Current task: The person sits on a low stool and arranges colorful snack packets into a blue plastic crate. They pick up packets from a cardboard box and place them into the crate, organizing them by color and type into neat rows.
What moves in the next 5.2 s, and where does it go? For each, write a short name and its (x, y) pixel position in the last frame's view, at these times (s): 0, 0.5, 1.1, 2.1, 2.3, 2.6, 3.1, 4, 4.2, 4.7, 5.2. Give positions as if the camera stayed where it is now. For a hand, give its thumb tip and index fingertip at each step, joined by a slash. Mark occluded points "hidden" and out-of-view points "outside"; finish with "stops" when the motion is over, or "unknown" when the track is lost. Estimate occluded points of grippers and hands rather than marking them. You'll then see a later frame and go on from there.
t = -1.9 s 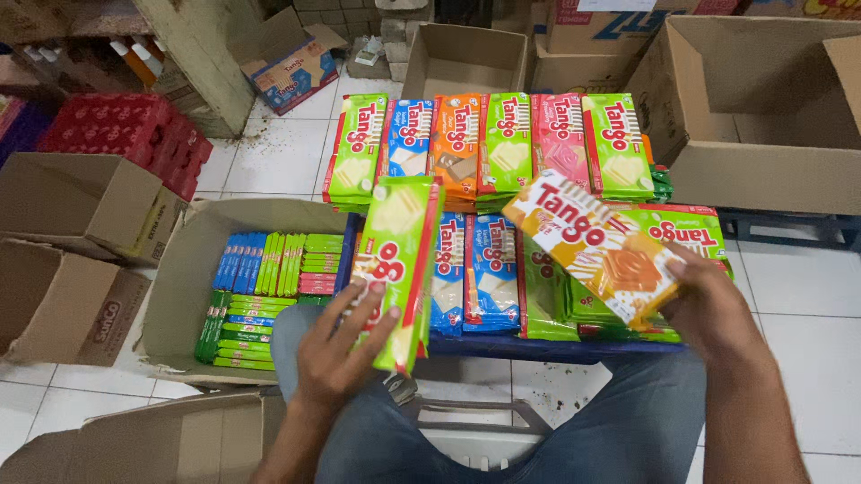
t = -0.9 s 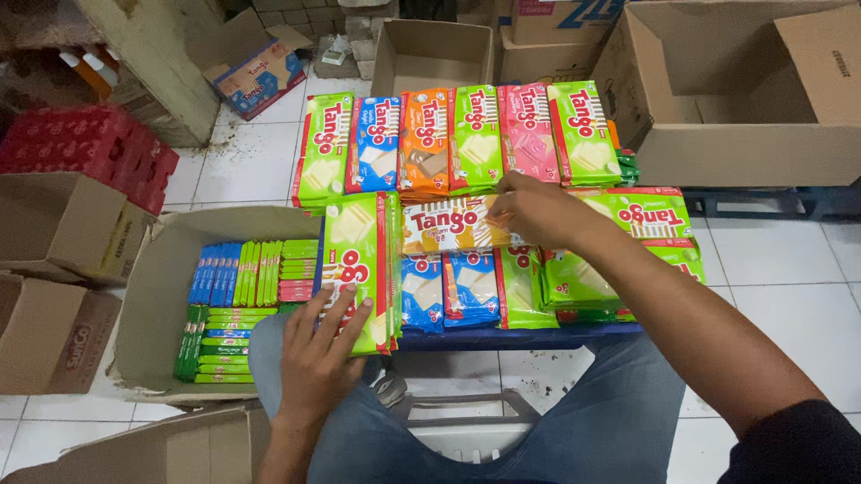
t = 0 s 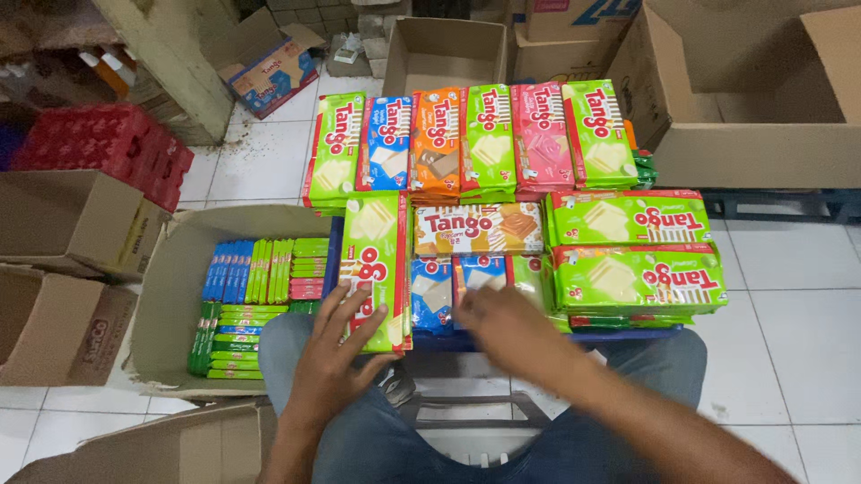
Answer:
green Tango wafer packet: (374, 272) (386, 288) (470, 366) (476, 225) (476, 223) (478, 222) (476, 221) (420, 233) hidden hidden hidden
stack of green Tango wafer packets: hidden hidden (379, 273) (378, 273) (378, 272) (379, 272) (375, 273) (518, 205) (490, 212) (482, 217) (478, 219)
left hand: (395, 355)/(387, 314) (390, 373)/(402, 359) (435, 452)/(454, 430) (404, 352)/(382, 281) (405, 350)/(382, 281) (407, 351)/(382, 285) (411, 331)/(347, 271) (412, 286)/(378, 224) stops
right hand: (486, 335)/(460, 311) (457, 343)/(448, 312) (500, 388)/(451, 344) (487, 268)/(456, 211) (486, 254)/(460, 207) (484, 249)/(458, 209) (484, 269)/(460, 213) (497, 253)/(466, 200) (476, 254)/(451, 203) (453, 259)/(439, 213) (448, 251)/(438, 216)

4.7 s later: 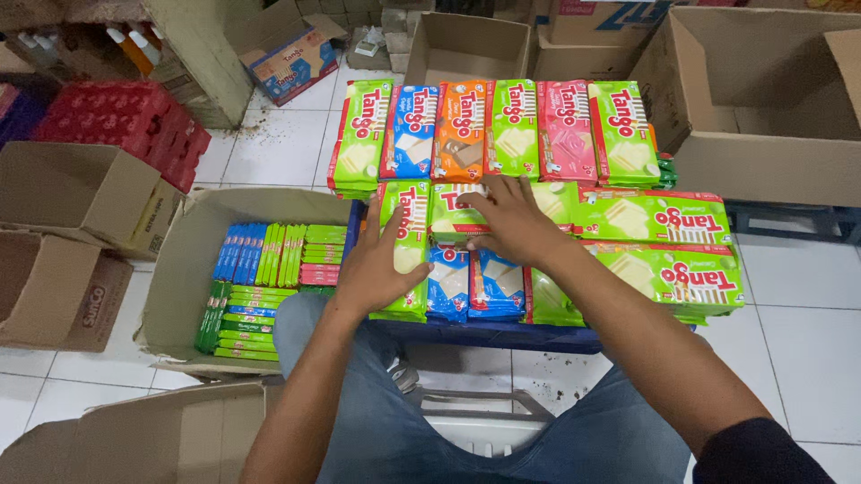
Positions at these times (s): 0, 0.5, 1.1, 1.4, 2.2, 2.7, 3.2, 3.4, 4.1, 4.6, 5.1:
stack of green Tango wafer packets: (400, 249) (400, 249) (401, 249) (390, 253) (407, 251) (450, 303) (483, 293) (487, 287) stops
left hand: (432, 268)/(402, 207) (436, 267)/(406, 210) (422, 264)/(387, 202) (406, 271)/(375, 211) (320, 180)/(308, 175) (356, 160)/(344, 144) (354, 159)/(343, 148) (354, 159)/(344, 151) (348, 148)/(336, 138) (356, 148)/(346, 125) (353, 143)/(341, 124)
right hand: (473, 247)/(463, 201) (470, 237)/(462, 203) (512, 223)/(501, 184) (520, 241)/(514, 202) (392, 328)/(419, 248) (504, 355)/(455, 279) (535, 331)/(482, 278) (536, 321)/(485, 271) (635, 173)/(644, 142) (612, 143)/(621, 145) (606, 142)/(620, 147)

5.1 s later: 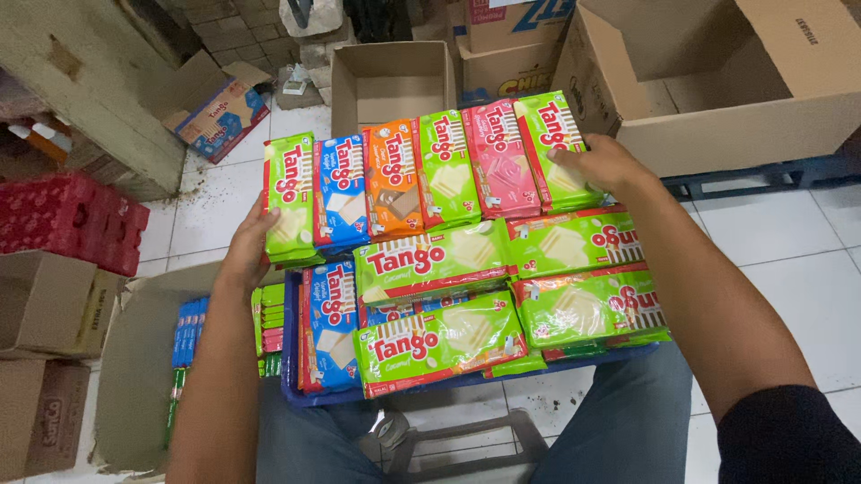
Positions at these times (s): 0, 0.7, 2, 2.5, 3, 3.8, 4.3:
stack of green Tango wafer packets: (441, 340) (451, 330) (460, 318) (453, 317) (449, 313) (452, 314) (455, 317)
left hand: (279, 210)/(264, 189) (407, 384)/(377, 337) (433, 359)/(391, 320) (450, 356)/(432, 306) (444, 354)/(428, 304) (394, 312)/(366, 268) (403, 308)/(369, 264)
right hand: (540, 162)/(557, 160) (611, 283)/(648, 233) (655, 275)/(673, 264) (656, 268)/(666, 220) (658, 257)/(663, 212) (658, 258)/(665, 205) (591, 191)/(583, 184)

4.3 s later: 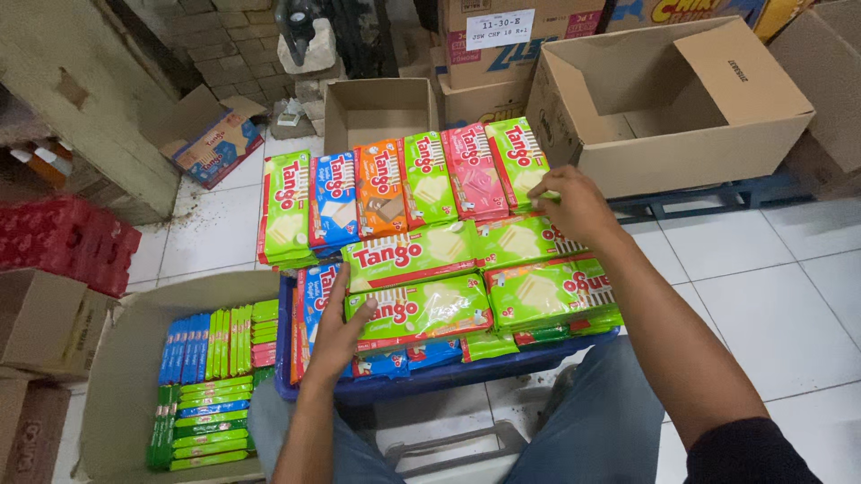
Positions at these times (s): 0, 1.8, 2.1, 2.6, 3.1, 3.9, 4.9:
bundle of green Tango wafer packets: hidden hidden hidden (299, 391) (299, 391) hidden (166, 428)
left hand: (371, 300)/(343, 264) outside outside outside (271, 413)/(273, 405) (316, 349)/(316, 347) (126, 474)/(137, 470)
right hand: (538, 201)/(531, 195) outside outside outside (290, 456)/(286, 464) (336, 482)/(337, 469) (298, 451)/(272, 459)

